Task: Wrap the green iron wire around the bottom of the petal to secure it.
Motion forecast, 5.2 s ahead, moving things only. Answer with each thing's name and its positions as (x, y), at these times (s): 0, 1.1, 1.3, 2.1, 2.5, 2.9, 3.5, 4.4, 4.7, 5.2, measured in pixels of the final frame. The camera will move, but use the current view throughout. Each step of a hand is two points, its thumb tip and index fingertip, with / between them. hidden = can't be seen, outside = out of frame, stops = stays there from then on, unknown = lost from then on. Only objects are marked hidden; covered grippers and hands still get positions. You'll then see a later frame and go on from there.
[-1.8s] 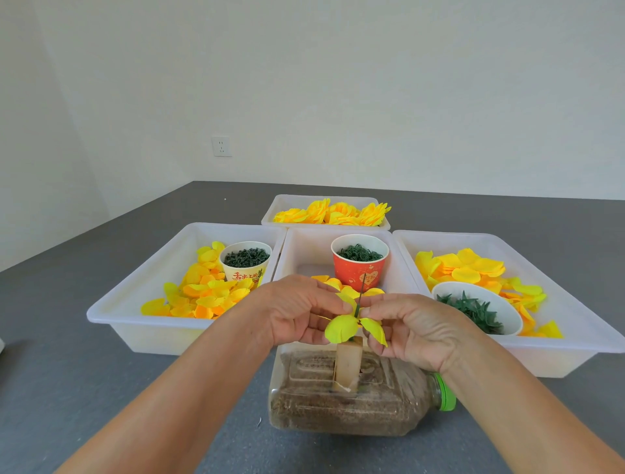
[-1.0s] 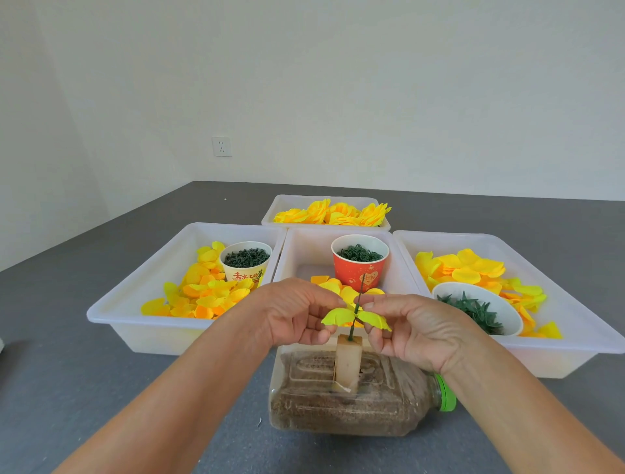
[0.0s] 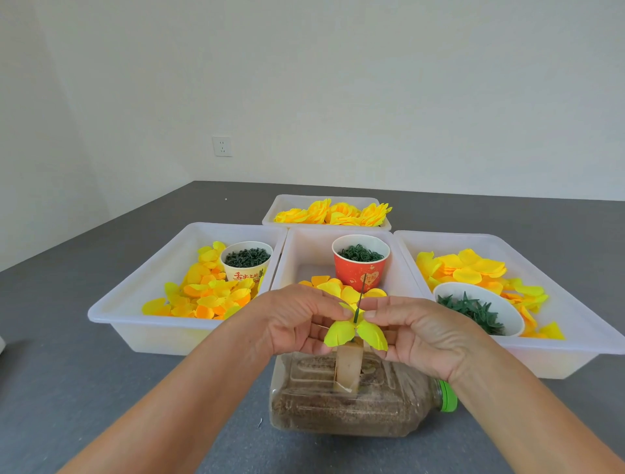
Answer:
small yellow petal layer: (355, 329) (352, 338) (355, 324) (352, 338) (349, 342) (352, 345) (357, 345) (352, 345) stops
left hand: (352, 318)/(351, 312) (353, 318)/(348, 314) (349, 311)/(345, 314) (352, 326)/(350, 314) (344, 320)/(343, 299) (359, 322)/(357, 311) (358, 327)/(354, 326) (340, 270)/(343, 273) stops
right hand: (358, 320)/(353, 308) (354, 326)/(351, 310) (356, 318)/(354, 305) (352, 329)/(346, 312) (354, 323)/(356, 316) (349, 325)/(353, 322) (373, 269)/(372, 267) (353, 250)/(348, 245) (352, 248)/(347, 248) (353, 248)/(351, 250)

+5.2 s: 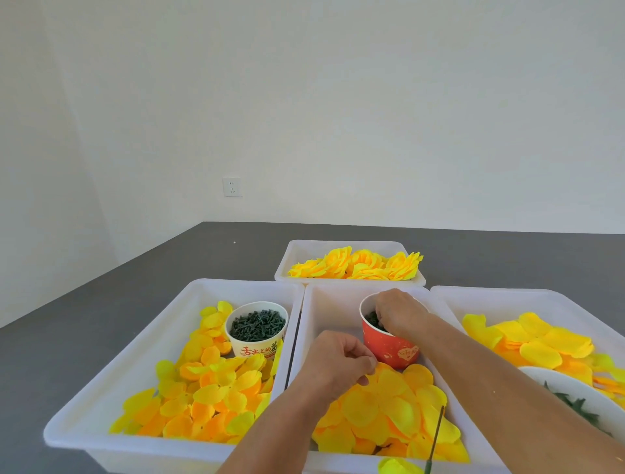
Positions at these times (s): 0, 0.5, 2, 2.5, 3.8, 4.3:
green plastic petal retainer: hidden (390, 291) (494, 362) (458, 413) (436, 420) (429, 431)
left hand: (375, 357)/(378, 363) (371, 349)/(375, 355) (445, 384)/(446, 364) (468, 428)/(472, 435) (451, 439)/(439, 411) (414, 431)/(428, 412)
right hand: (385, 312)/(382, 312) (387, 290)/(386, 291) (502, 382)/(483, 360) (473, 446)/(454, 407) (432, 433)/(435, 420) (428, 449)/(431, 434)

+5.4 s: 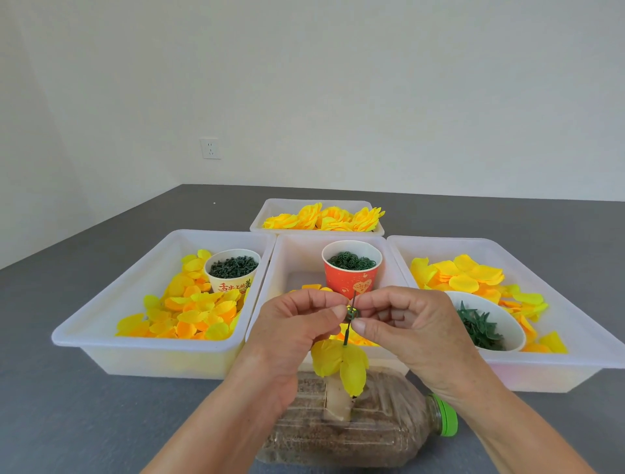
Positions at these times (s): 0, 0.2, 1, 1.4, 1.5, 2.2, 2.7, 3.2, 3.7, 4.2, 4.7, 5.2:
green plastic petal retainer: (351, 313) (351, 314) (348, 316) (347, 327) (346, 331) (348, 336) (345, 343) (344, 346) (344, 350) (346, 350) stops
left hand: (346, 311)/(349, 306) (343, 310)/(348, 304) (342, 313)/(347, 310) (342, 319)/(351, 320) (342, 323)/(351, 324) (348, 334)/(352, 328) (344, 343)/(347, 345) (344, 338)/(350, 339) (342, 340)/(345, 348) (354, 342)/(349, 347) (353, 344)/(346, 351) (358, 345)/(355, 346)
right hand: (347, 330)/(349, 309) (348, 332)/(350, 309) (345, 329)/(347, 315) (343, 339)/(345, 329) (343, 343)/(344, 333) (346, 339)/(344, 339) (343, 350)/(344, 352) (340, 347)/(343, 347) (337, 348)/(343, 351) (344, 350)/(347, 349) (344, 352)/(347, 350) (361, 329)/(364, 333)

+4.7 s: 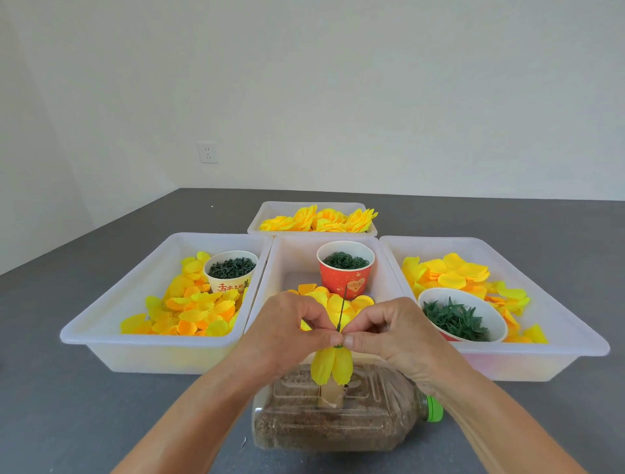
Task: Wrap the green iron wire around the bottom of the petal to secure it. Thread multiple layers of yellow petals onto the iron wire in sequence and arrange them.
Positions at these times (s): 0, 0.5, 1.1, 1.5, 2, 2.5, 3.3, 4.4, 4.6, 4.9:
large yellow petal layer: hidden hidden hidden (321, 292) (347, 278) (343, 285) (342, 272) (350, 235) (342, 265) (340, 290)
left hand: (345, 336)/(338, 341) (349, 336)/(346, 337) (346, 336)/(339, 338) (347, 333)/(337, 338) (321, 269)/(315, 273) (335, 289)/(336, 289) (317, 276)/(326, 260) (310, 198)/(329, 216) (336, 252)/(323, 231) (332, 283)/(325, 266)
right hand: (336, 343)/(339, 341) (352, 323)/(355, 325) (329, 296)/(348, 307) (325, 289)/(328, 293) (335, 269)/(341, 270) (341, 264)/(338, 270) (362, 274)/(353, 262) (353, 241)/(352, 220) (347, 273)/(342, 250) (342, 290)/(342, 273)

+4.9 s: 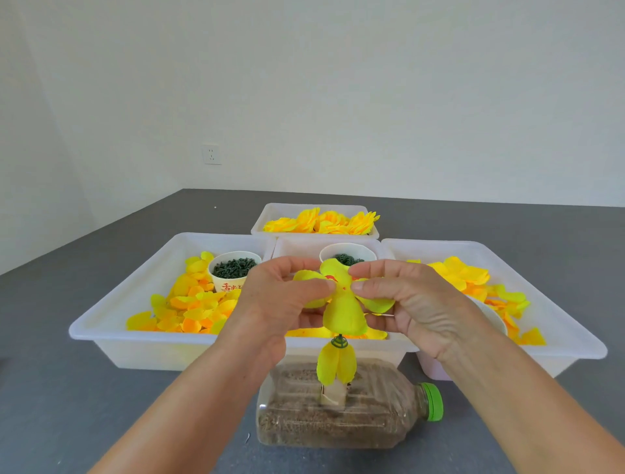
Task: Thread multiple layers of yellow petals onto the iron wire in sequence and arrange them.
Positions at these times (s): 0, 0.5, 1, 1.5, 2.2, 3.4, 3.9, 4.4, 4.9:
large yellow petal layer: (344, 290) (347, 295) (346, 302) (345, 313) (341, 331) (341, 348) (343, 353) stops
left hand: (336, 284)/(329, 267) (346, 285)/(337, 270) (346, 291)/(338, 275) (327, 290)/(330, 290) (339, 309)/(327, 302) (337, 334)/(347, 322) (353, 338)/(344, 330) (349, 340)/(342, 335) (351, 340)/(347, 334)
right hand: (346, 290)/(346, 274) (343, 285)/(343, 276) (345, 295)/(342, 283) (339, 304)/(338, 294) (338, 321)/(341, 313) (339, 340)/(341, 327) (345, 341)/(343, 329) (359, 306)/(353, 296) (359, 318)/(364, 316)

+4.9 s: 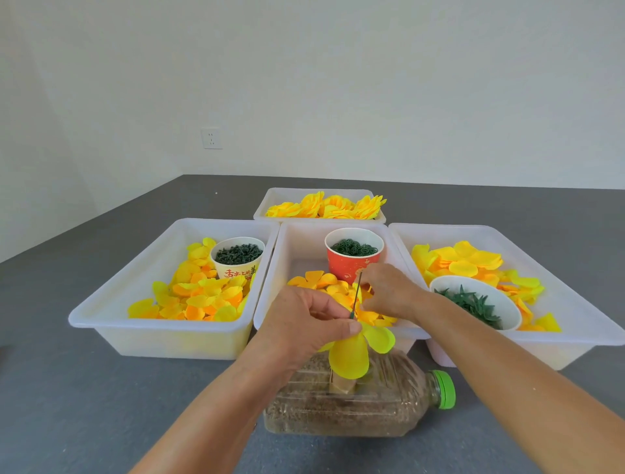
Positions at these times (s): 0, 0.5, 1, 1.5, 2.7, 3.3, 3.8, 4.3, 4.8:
large yellow petal layer: hidden hidden (345, 275) (347, 276) (351, 277) (328, 278) (307, 256) (323, 245) (330, 242)
large yellow petal layer: hidden hidden hidden hidden hidden (352, 272) (352, 284) (365, 277) hidden
left hand: (361, 327)/(357, 321) (360, 328)/(355, 323) (359, 326)/(352, 321) (361, 329)/(355, 323) (338, 280)/(343, 277) (320, 262)/(322, 270) (296, 243)/(290, 256) (312, 241)/(313, 240) (319, 242)/(318, 241)
right hand: (366, 304)/(372, 302) (316, 293)/(312, 290) (328, 282)/(344, 286) (344, 272)/(353, 278) (339, 258)/(363, 271) (337, 260)/(357, 275) (332, 299)/(348, 297) (339, 273)/(362, 261) (351, 232)/(346, 236)

